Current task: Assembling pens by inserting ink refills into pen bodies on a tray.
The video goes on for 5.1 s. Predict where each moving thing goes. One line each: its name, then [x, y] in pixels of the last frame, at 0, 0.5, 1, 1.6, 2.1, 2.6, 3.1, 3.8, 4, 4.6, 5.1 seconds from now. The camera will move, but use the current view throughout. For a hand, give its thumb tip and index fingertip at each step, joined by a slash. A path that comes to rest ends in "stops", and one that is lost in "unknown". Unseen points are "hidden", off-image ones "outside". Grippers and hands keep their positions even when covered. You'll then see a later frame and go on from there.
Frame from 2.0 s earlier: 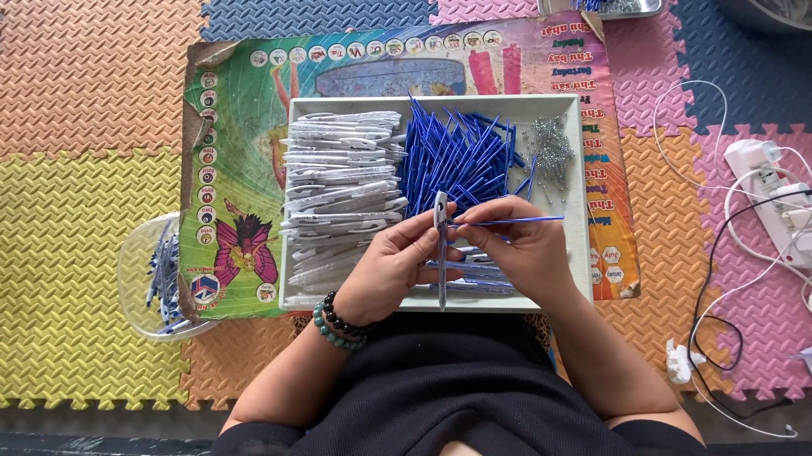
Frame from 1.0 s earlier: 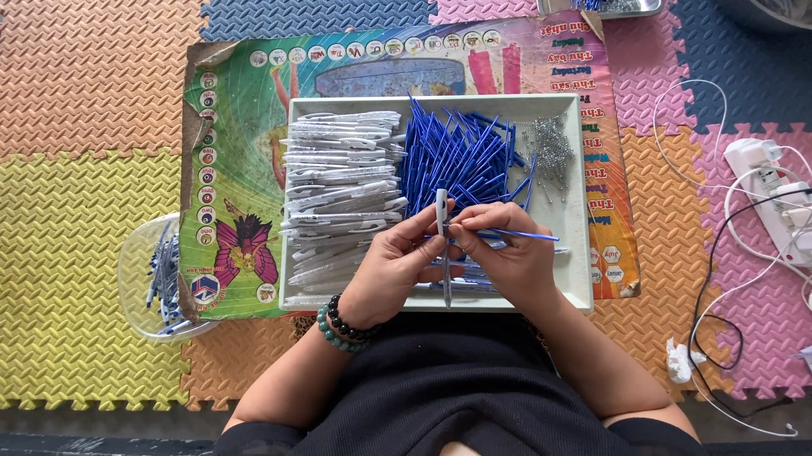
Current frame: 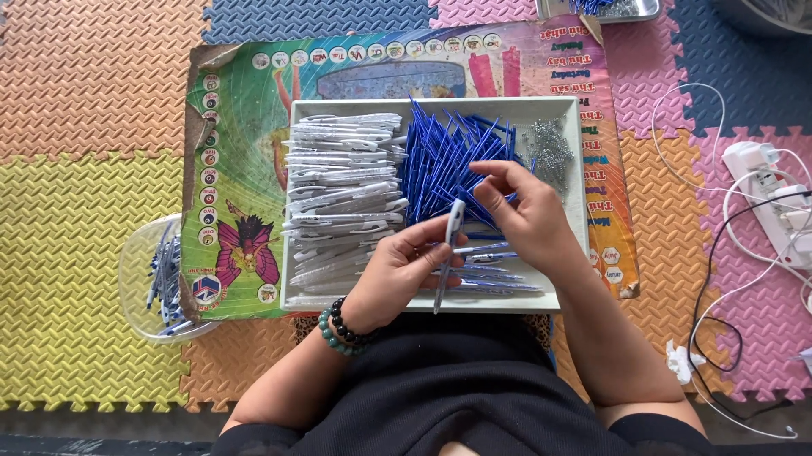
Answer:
white and clear pen barrel: [447, 256] [447, 269] [432, 265] [429, 294] [333, 241] hidden hidden hidden hidden hidden hidden
blue ink refill: hidden hidden hidden [469, 205] [605, 141] [615, 131] [639, 128] [505, 216] [509, 217] [504, 240] [502, 255]
left hand: [450, 247]/[456, 217] [453, 265]/[465, 234] [435, 242]/[452, 224] [438, 265]/[448, 259] [320, 246]/[318, 216] [361, 245]/[351, 235] [407, 261]/[412, 265] [434, 241]/[426, 209] [429, 223]/[432, 189] stops
right hand: [477, 187]/[472, 166] [501, 165]/[486, 171] [473, 194]/[449, 191] [476, 200]/[457, 205] [583, 147]/[582, 148] [595, 134]/[598, 136] [618, 133]/[616, 136] [463, 235]/[468, 230] [463, 232]/[469, 224] [452, 244]/[464, 237] [447, 242]/[462, 244]

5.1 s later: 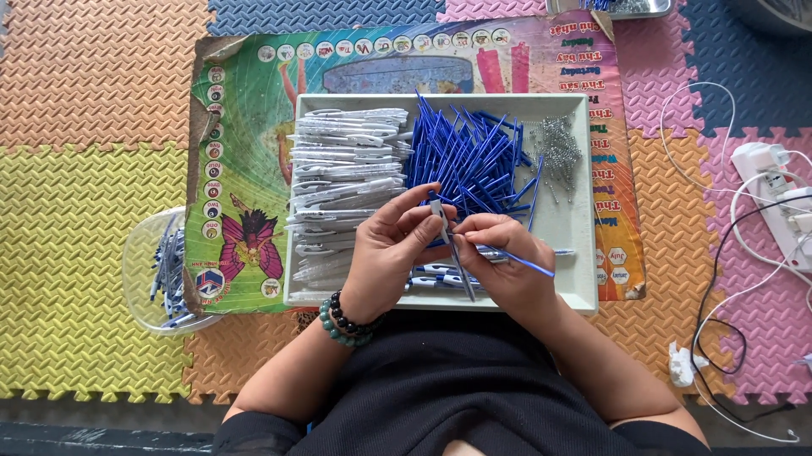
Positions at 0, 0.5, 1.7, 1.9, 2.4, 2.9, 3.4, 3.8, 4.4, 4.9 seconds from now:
white and clear pen barrel: [452, 248] [451, 257] [423, 289] [433, 288] [433, 329] [395, 277] [352, 245] hidden hidden hidden
white and clear pen barrel: hidden hidden hidden hidden hidden hidden hidden [486, 277] [483, 276] [454, 249]
blue ink refill: [507, 255] [523, 219] hidden hidden hidden hidden hidden hidden hidden hidden
blue ink refill: hidden hidden hidden [446, 224] [472, 207] [532, 172] [627, 136] [653, 138] [647, 148] [509, 229]
left hand: [438, 221]/[438, 184] [445, 223]/[448, 196] [425, 231]/[439, 222] [432, 231]/[447, 227] [442, 262]/[451, 261] [364, 230]/[365, 222] [320, 218]/[313, 218] [436, 265]/[433, 263] [454, 273]/[453, 261] [427, 219]/[437, 195]
right hand: [452, 240]/[467, 242] [474, 223]/[471, 207] [492, 190]/[506, 151] [463, 221]/[436, 212] [473, 212]/[460, 210] [525, 183]/[522, 175] [600, 144]/[608, 146] [619, 143]/[625, 144] [609, 155]/[618, 154] [457, 242]/[470, 234]

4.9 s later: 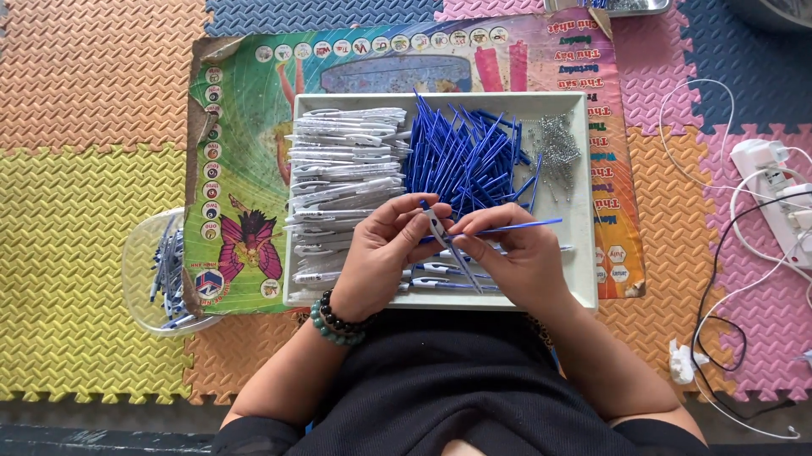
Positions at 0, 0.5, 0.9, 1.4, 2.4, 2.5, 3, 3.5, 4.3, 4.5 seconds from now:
white and clear pen barrel: [453, 248] [451, 251] [449, 250] [440, 254] [429, 299] [433, 298] [428, 304] [411, 318] [340, 248] hidden
blue ink refill: [507, 228] [503, 237] [500, 250] [492, 200] hidden hidden hidden hidden hidden hidden
blue ink refill: hidden hidden hidden hidden hidden hidden [456, 212] [465, 199] [628, 106] [631, 120]
left hand: [425, 219]/[436, 195] [422, 216]/[434, 192] [425, 219]/[433, 192] [426, 215]/[431, 187] [442, 246]/[455, 233] [440, 239]/[453, 228] [434, 243]/[451, 238] [415, 248]/[430, 241] [320, 234]/[315, 233] [347, 230]/[339, 226]
right hand: [456, 241]/[469, 234] [452, 243]/[463, 236] [444, 242]/[459, 241] [466, 224]/[482, 171] [493, 184]/[490, 175] [479, 196]/[477, 179] [454, 224]/[436, 229] [462, 218]/[449, 225] [581, 132]/[572, 136] [578, 141]/[573, 144]

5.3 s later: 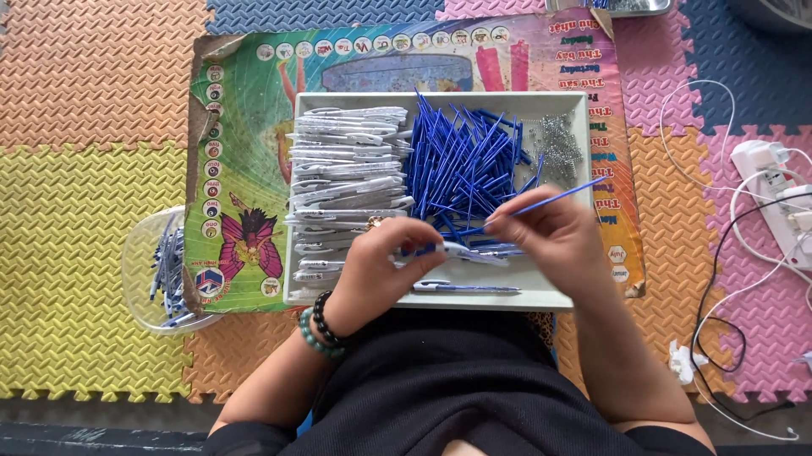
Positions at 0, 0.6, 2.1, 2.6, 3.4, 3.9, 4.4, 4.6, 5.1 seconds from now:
white and clear pen barrel: [464, 253] [449, 250] [432, 260] [435, 281] [426, 301] [440, 277] [433, 283] [429, 286] [421, 288]
blue ink refill: [546, 201] [506, 235] hidden hidden hidden hidden hidden hidden hidden
blue ink refill: hidden hidden hidden hidden hidden hidden [470, 214] [475, 211] [496, 201]
left hand: [445, 255]/[442, 236] [422, 215]/[435, 187] [428, 225]/[433, 193] [447, 246]/[453, 224] [435, 242]/[449, 231] [439, 273]/[458, 273] [430, 283]/[446, 287] [425, 286]/[439, 292] [418, 289]/[429, 298]
right hand: [487, 223]/[494, 215] [450, 245]/[458, 235] [471, 219]/[476, 171] [477, 202]/[466, 206] [456, 227]/[437, 232] [460, 220]/[445, 223] [480, 207]/[453, 204] [479, 209]/[464, 209] [505, 194]/[492, 193]

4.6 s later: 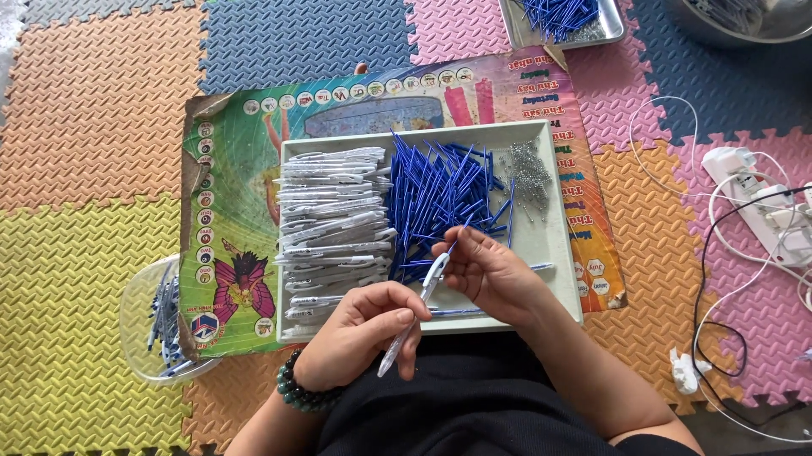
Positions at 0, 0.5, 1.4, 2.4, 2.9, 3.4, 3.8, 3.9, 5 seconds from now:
white and clear pen barrel: [414, 314] [406, 316] [396, 279] [330, 239] [325, 246] [325, 246] hidden hidden hidden
white and clear pen barrel: hidden hidden hidden hidden hidden [426, 252] [427, 270] stops
blue ink refill: [458, 238] [476, 227] [448, 274] [558, 153] [550, 189] [514, 231] [487, 260] [487, 261] [474, 224]
left hand: [412, 314]/[426, 319] [405, 318]/[416, 326] [375, 275]/[411, 270] [322, 242]/[331, 224] [430, 275]/[433, 279] [406, 249]/[403, 221] [400, 242]/[411, 213] [401, 243]/[413, 214] [408, 243]/[412, 216]
right hand: [461, 235]/[447, 236] [484, 219]/[472, 220] [447, 254]/[435, 263] [548, 163]/[537, 167] [533, 193]/[529, 187] [476, 241]/[481, 233] [437, 269]/[448, 262] [436, 270]/[447, 263] [449, 250]/[459, 202]

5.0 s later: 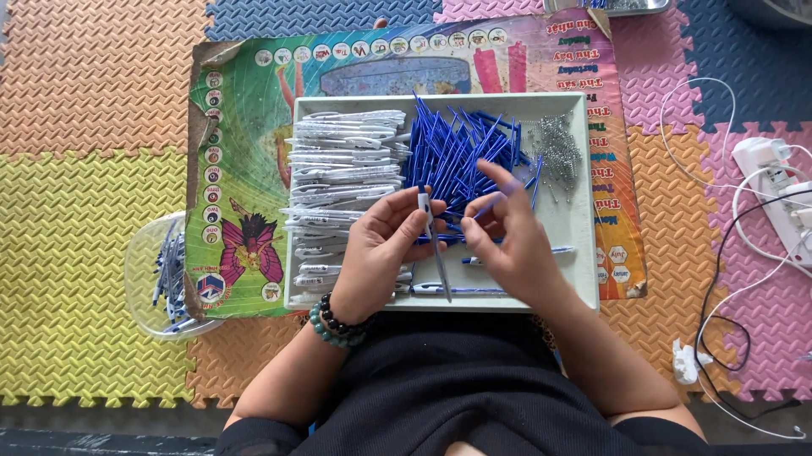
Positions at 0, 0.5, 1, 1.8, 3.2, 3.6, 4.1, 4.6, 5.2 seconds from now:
white and clear pen barrel: [435, 247] [449, 280] [436, 290] [450, 271] [425, 266] [399, 249] [347, 200] hidden hidden
white and clear pen barrel: [519, 252] [519, 252] [519, 252] [519, 252] [519, 252] [519, 252] [519, 252] [519, 252] [495, 227]
blue ink refill: hidden hidden hidden hidden [489, 208] [510, 191] [618, 137] [646, 136] [628, 167]
left hand: [423, 216]/[429, 188] [458, 245]/[465, 224] [447, 249]/[456, 223] [444, 244]/[463, 241] [420, 268]/[438, 272] [390, 264]/[404, 236] [298, 213]/[323, 185] [426, 244]/[432, 235] [463, 242]/[467, 223]
right hand: [465, 226]/[481, 176] [458, 214]/[457, 220] [508, 172]/[500, 177] [467, 220]/[452, 221] [507, 191]/[488, 190] [532, 174]/[512, 175] [614, 134]/[613, 132] [652, 131]/[644, 135] [571, 172]/[578, 172]

